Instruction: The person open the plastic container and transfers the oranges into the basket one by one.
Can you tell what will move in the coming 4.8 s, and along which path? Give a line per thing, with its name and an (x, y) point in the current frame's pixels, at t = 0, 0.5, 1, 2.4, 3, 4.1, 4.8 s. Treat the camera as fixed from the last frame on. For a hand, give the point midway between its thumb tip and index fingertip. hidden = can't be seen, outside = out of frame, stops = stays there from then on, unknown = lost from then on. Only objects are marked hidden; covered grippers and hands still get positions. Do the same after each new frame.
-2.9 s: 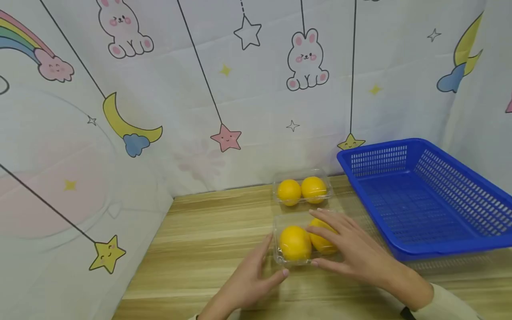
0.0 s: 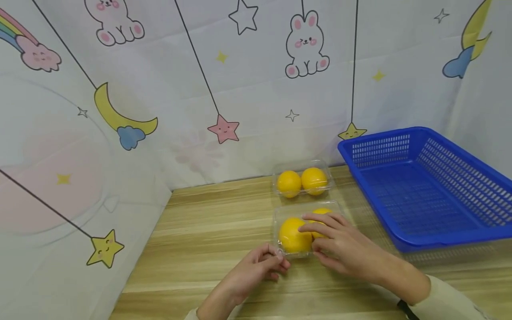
right hand: (311, 253) (309, 251) (308, 250) (309, 249) (310, 249) (309, 229) (307, 209)

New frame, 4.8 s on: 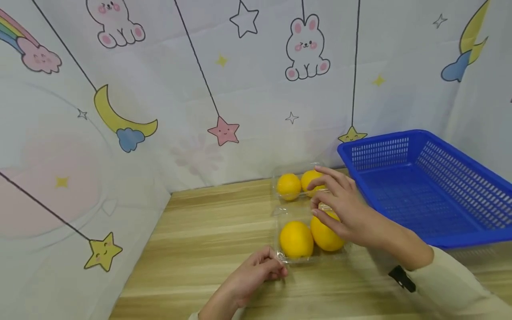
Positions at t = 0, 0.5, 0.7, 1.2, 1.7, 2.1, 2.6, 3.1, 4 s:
left hand: (278, 261) (278, 261) (277, 261) (279, 259) (273, 256) (281, 254) (288, 262) (291, 271) (291, 273)
right hand: (307, 211) (307, 201) (306, 203) (304, 216) (299, 226) (293, 233) (285, 238) stops

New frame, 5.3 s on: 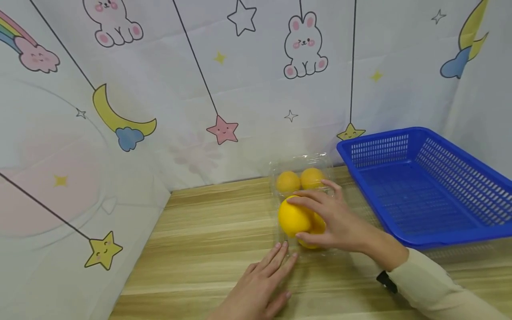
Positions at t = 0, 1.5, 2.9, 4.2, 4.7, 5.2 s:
orange: (296, 216) (358, 194) (405, 199) (406, 219) stops
right hand: (287, 218) (347, 196) (391, 201) (388, 215) stops

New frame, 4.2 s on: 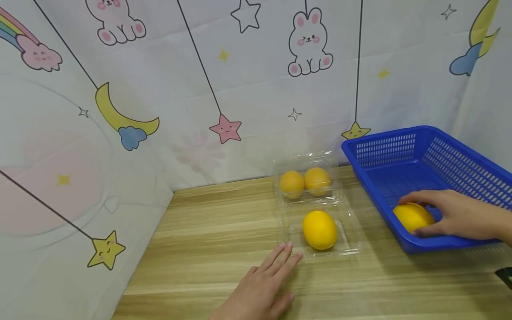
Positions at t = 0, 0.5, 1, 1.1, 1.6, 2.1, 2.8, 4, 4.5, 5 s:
right hand: (395, 216) (394, 218) (393, 214) (393, 214) (395, 211) (386, 189) (347, 202) (304, 223) (303, 231) (303, 231)

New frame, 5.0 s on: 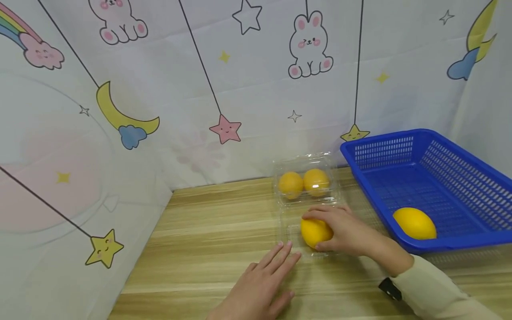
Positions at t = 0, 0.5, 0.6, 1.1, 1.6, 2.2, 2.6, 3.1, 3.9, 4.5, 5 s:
orange: (317, 231) (317, 231) (318, 229) (323, 213) (348, 192) (372, 181) (389, 179) (394, 186) (391, 190) stops
right hand: (302, 231) (303, 229) (304, 227) (310, 212) (333, 192) (357, 180) (372, 178) (379, 184) (376, 187) stops

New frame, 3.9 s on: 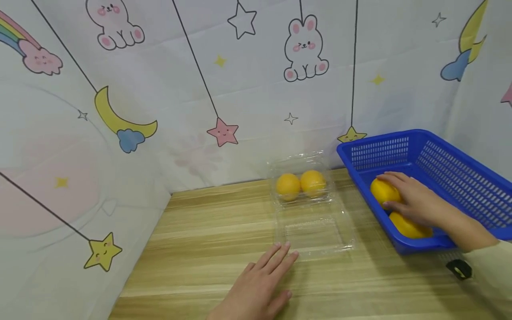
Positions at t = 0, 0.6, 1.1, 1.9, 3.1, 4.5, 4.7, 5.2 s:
clear plastic clamshell container: (310, 217) (310, 217) (310, 217) (310, 217) (309, 217) (288, 222) (280, 223) (265, 222)
right hand: (373, 189) (372, 188) (371, 188) (341, 183) (318, 221) (291, 233) (284, 234) (268, 232)

